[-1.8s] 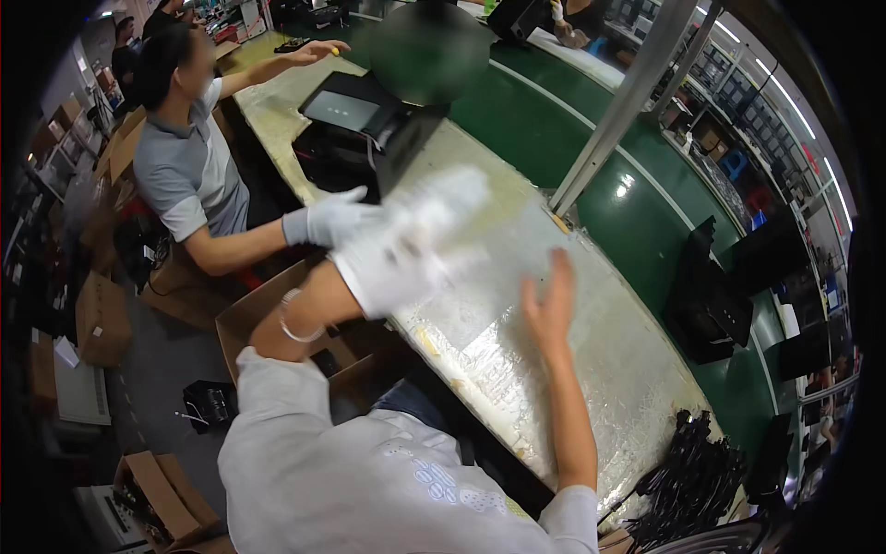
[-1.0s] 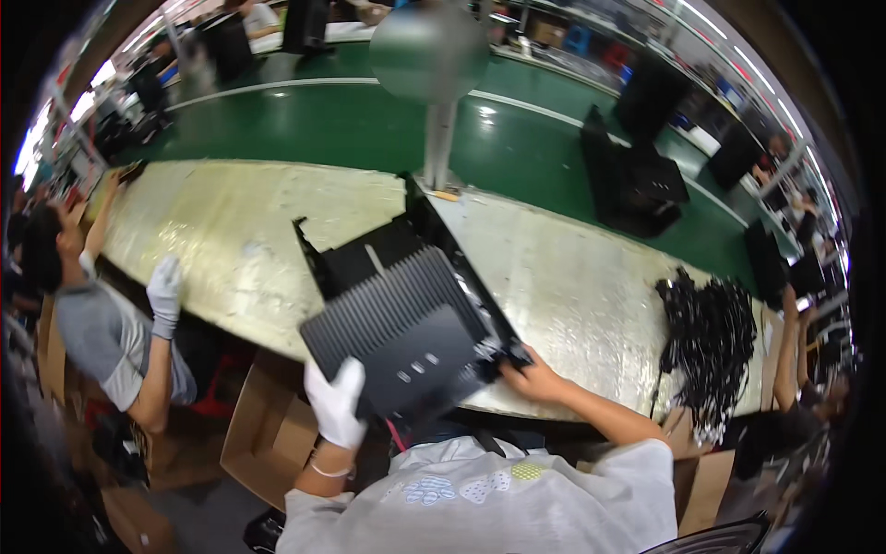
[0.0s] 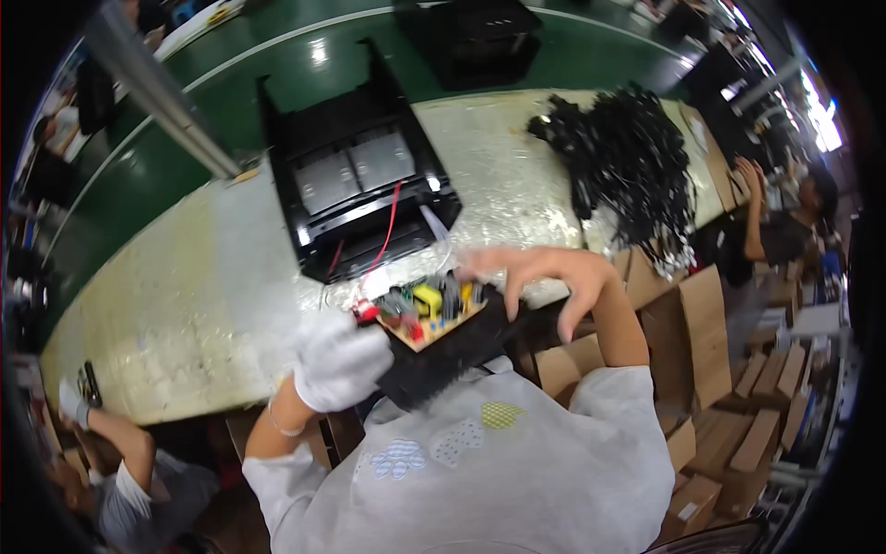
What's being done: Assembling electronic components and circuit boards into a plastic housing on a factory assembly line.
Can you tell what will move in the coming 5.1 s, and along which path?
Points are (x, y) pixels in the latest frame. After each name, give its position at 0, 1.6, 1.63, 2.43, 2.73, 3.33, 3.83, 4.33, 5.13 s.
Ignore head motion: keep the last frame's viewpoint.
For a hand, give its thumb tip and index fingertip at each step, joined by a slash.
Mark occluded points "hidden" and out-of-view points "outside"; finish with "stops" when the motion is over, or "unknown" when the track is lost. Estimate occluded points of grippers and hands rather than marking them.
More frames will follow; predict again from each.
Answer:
bundled black power cord: hidden (377, 224) (377, 225) (389, 159) (402, 176) stops
left hand: (371, 364)/(375, 357) (302, 83)/(304, 88) (309, 83)/(310, 88) (369, 89)/(372, 94) (414, 243)/(417, 227) (446, 255)/(447, 249) (427, 243)/(430, 239) (427, 258)/(426, 254) (430, 271)/(442, 249)
right hand: (552, 340)/(513, 307) (451, 268)/(451, 261) (450, 269)/(450, 262) (464, 265)/(463, 260) (505, 197)/(499, 188) (468, 236)/(464, 236) (474, 241)/(473, 234) (455, 252)/(445, 249) (459, 249)/(457, 240)

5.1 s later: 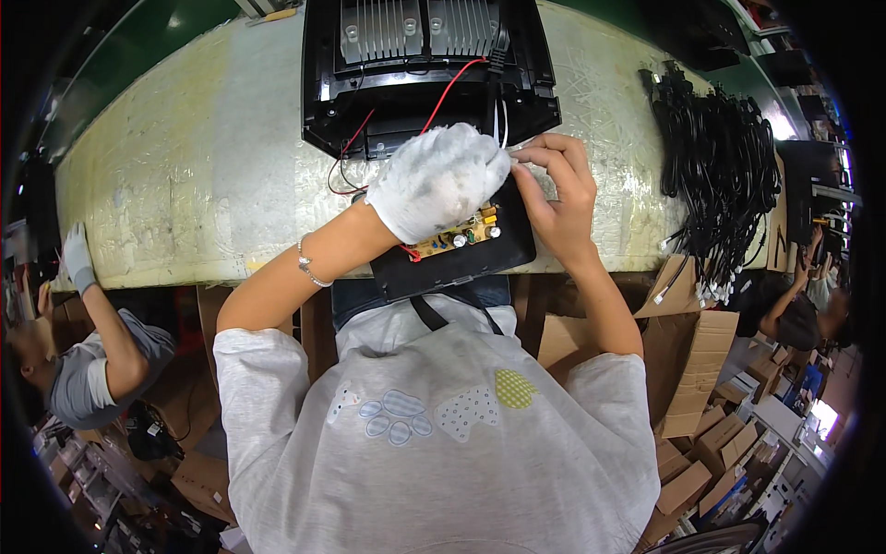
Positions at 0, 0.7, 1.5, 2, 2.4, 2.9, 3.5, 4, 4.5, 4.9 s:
black ribbed cover with circuit board: (454, 238) (454, 238) (454, 238) (454, 238) (466, 244) (480, 214) (493, 219) stops
left hand: (473, 179)/(497, 157) (489, 156)/(502, 143) (520, 182)/(486, 144) (427, 329)/(439, 321) (437, 288)/(398, 229) (430, 221)/(414, 185) (438, 201)/(423, 165) (426, 195)/(418, 163) (433, 197)/(421, 158) (426, 202)/(429, 164)
right hand: (517, 166)/(519, 154) (535, 163)/(537, 158) (559, 150)/(562, 148) (434, 167)/(374, 162) (427, 174)/(423, 154) (465, 152)/(413, 115) (475, 166)/(454, 153) (451, 146)/(435, 129) (485, 162)/(452, 152) (439, 123)/(385, 120)

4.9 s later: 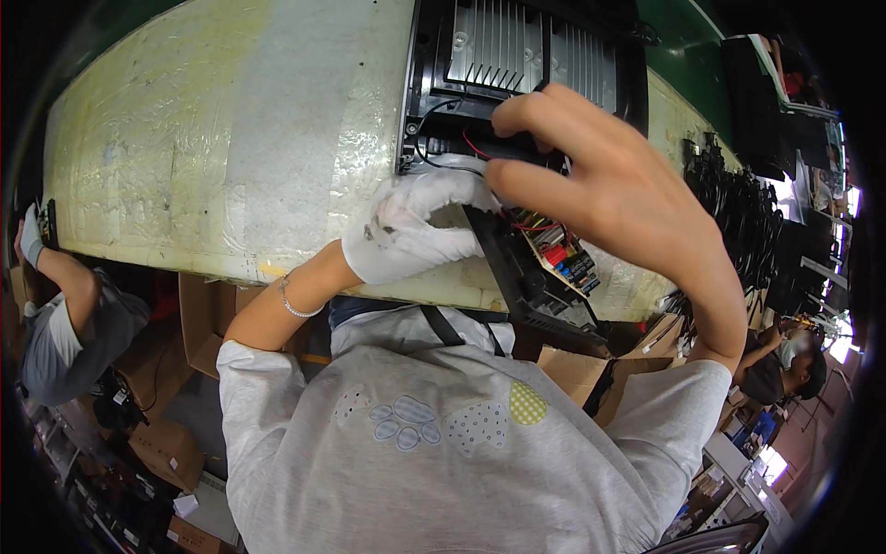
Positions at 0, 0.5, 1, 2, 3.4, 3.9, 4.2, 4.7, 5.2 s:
black plastic housing with heat sinks: (530, 69) (530, 69) (530, 69) (530, 69) (649, 224) outside outside hidden hidden
black ribbed cover with circuit board: (540, 274) (541, 284) (536, 285) (530, 294) hidden hidden hidden hidden hidden
left hand: (488, 250)/(497, 210) (484, 238)/(496, 204) (473, 237)/(492, 204) (482, 245)/(490, 213) (475, 96)/(463, 3) outside outside (489, 27)/outside (489, 16)/outside
right hand: (536, 186)/(486, 170) (512, 197)/(495, 179) (513, 176)/(489, 166) (555, 242)/(538, 231) (597, 194)/(617, 130) (624, 28)/(627, 30) (617, 9)/(620, 26) (498, 26)/(503, 9) (502, 25)/(502, 1)

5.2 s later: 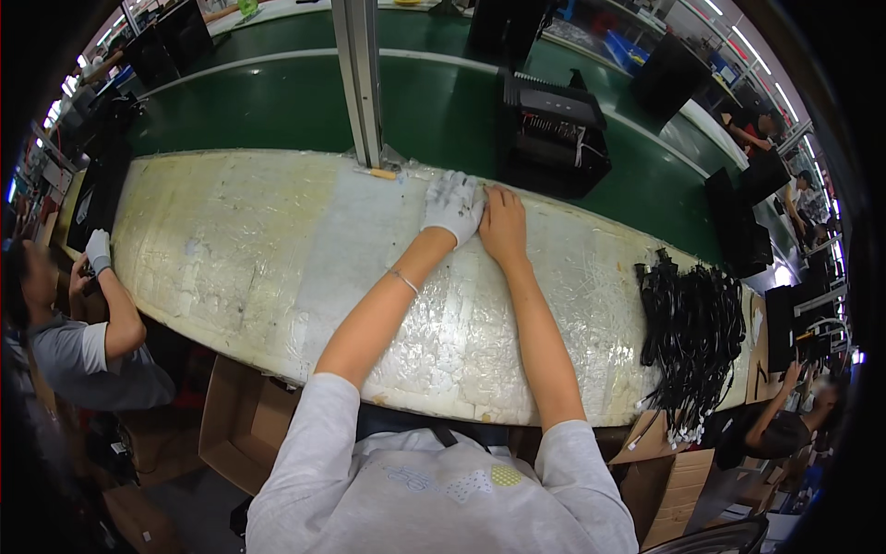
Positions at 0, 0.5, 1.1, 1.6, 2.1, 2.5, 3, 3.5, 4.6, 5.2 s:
black plastic housing with heat sinks: (96, 201) (96, 201) (96, 201) (96, 201) (96, 201) (96, 201) (96, 201) (96, 201) (96, 201) (269, 263)
black ribbed cover with circuit board: hidden hidden hidden hidden hidden hidden hidden hidden (108, 190) (207, 234)
left hand: (480, 200)/(471, 175) (477, 196)/(465, 173) (472, 194)/(468, 176) (472, 194)/(465, 174) (473, 193)/(467, 176) (474, 194)/(467, 176) (472, 195)/(454, 170) (472, 194)/(455, 169) (474, 183)/(463, 166) (176, 265)/(136, 267)

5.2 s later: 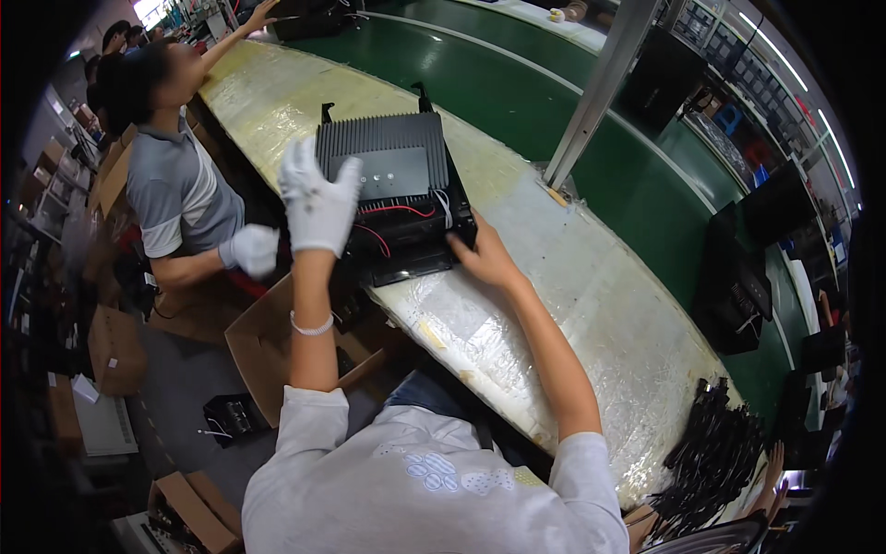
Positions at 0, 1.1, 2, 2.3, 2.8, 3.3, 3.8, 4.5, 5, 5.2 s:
black plastic housing with heat sinks: (399, 215) (635, 328) (612, 307) stops
black ribbed cover with circuit board: (383, 157) (655, 279) (540, 406) stops
bundled black power cord: hidden hidden (711, 394) (634, 313) (635, 309) (643, 318) (633, 313) (644, 325) stops
left hand: (352, 163)/(308, 140) (636, 223)/(625, 197) (618, 421)/(648, 378) (655, 266)/(669, 276) (674, 224)/(673, 241) (682, 257)/(679, 270) (656, 271)/(661, 286) (581, 379)/(584, 375) (582, 385)/(591, 386) (582, 377)/(581, 377)
right hand: (454, 240)/(453, 206) (669, 333)/(691, 302) (701, 402)/(714, 389) (653, 405)/(627, 383) (571, 413)/(574, 403) (575, 405)/(576, 397) (570, 413)/(576, 407) (652, 413)/(654, 409) (606, 397)/(607, 393) (599, 395)/(597, 394)

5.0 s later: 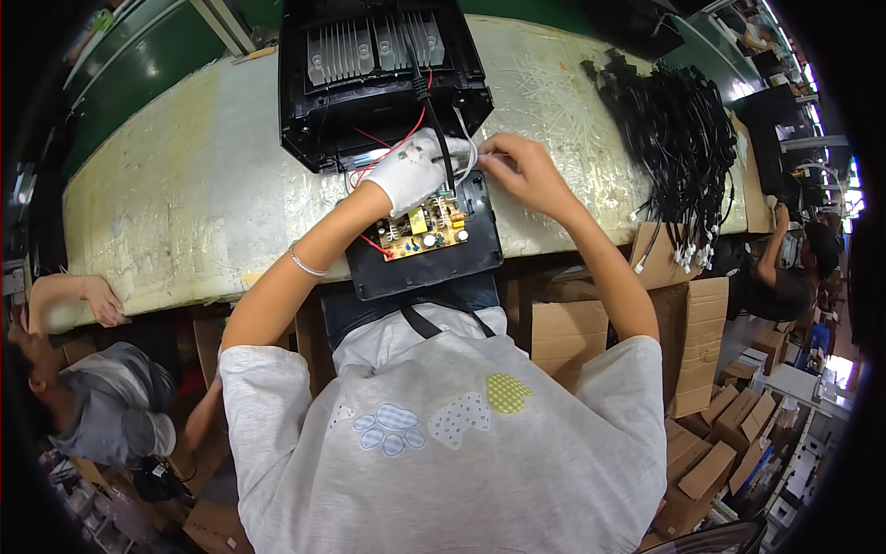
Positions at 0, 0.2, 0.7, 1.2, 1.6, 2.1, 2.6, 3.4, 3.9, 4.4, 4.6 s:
black ribbed cover with circuit board: (425, 235) (425, 235) (425, 235) (425, 235) (425, 235) (425, 235) (425, 235) (425, 235) (425, 235) (452, 225) (454, 214)
left hand: (451, 168)/(464, 159) (442, 162)/(444, 161) (429, 172)/(431, 165) (447, 166)/(452, 158) (440, 175)/(469, 151) (448, 176)/(472, 159) (442, 153)/(447, 140) (389, 288)/(377, 269) (385, 300)/(388, 275) (397, 272)/(387, 241) (420, 241)/(376, 189)
right hand: (489, 156)/(488, 152) (475, 162)/(474, 162) (485, 168)/(487, 157) (465, 170)/(459, 158) (482, 162)/(481, 151) (481, 161)/(480, 151) (502, 155)/(502, 153) (473, 174)/(458, 139) (379, 160)/(370, 153) (388, 165)/(415, 133) (398, 167)/(416, 130)

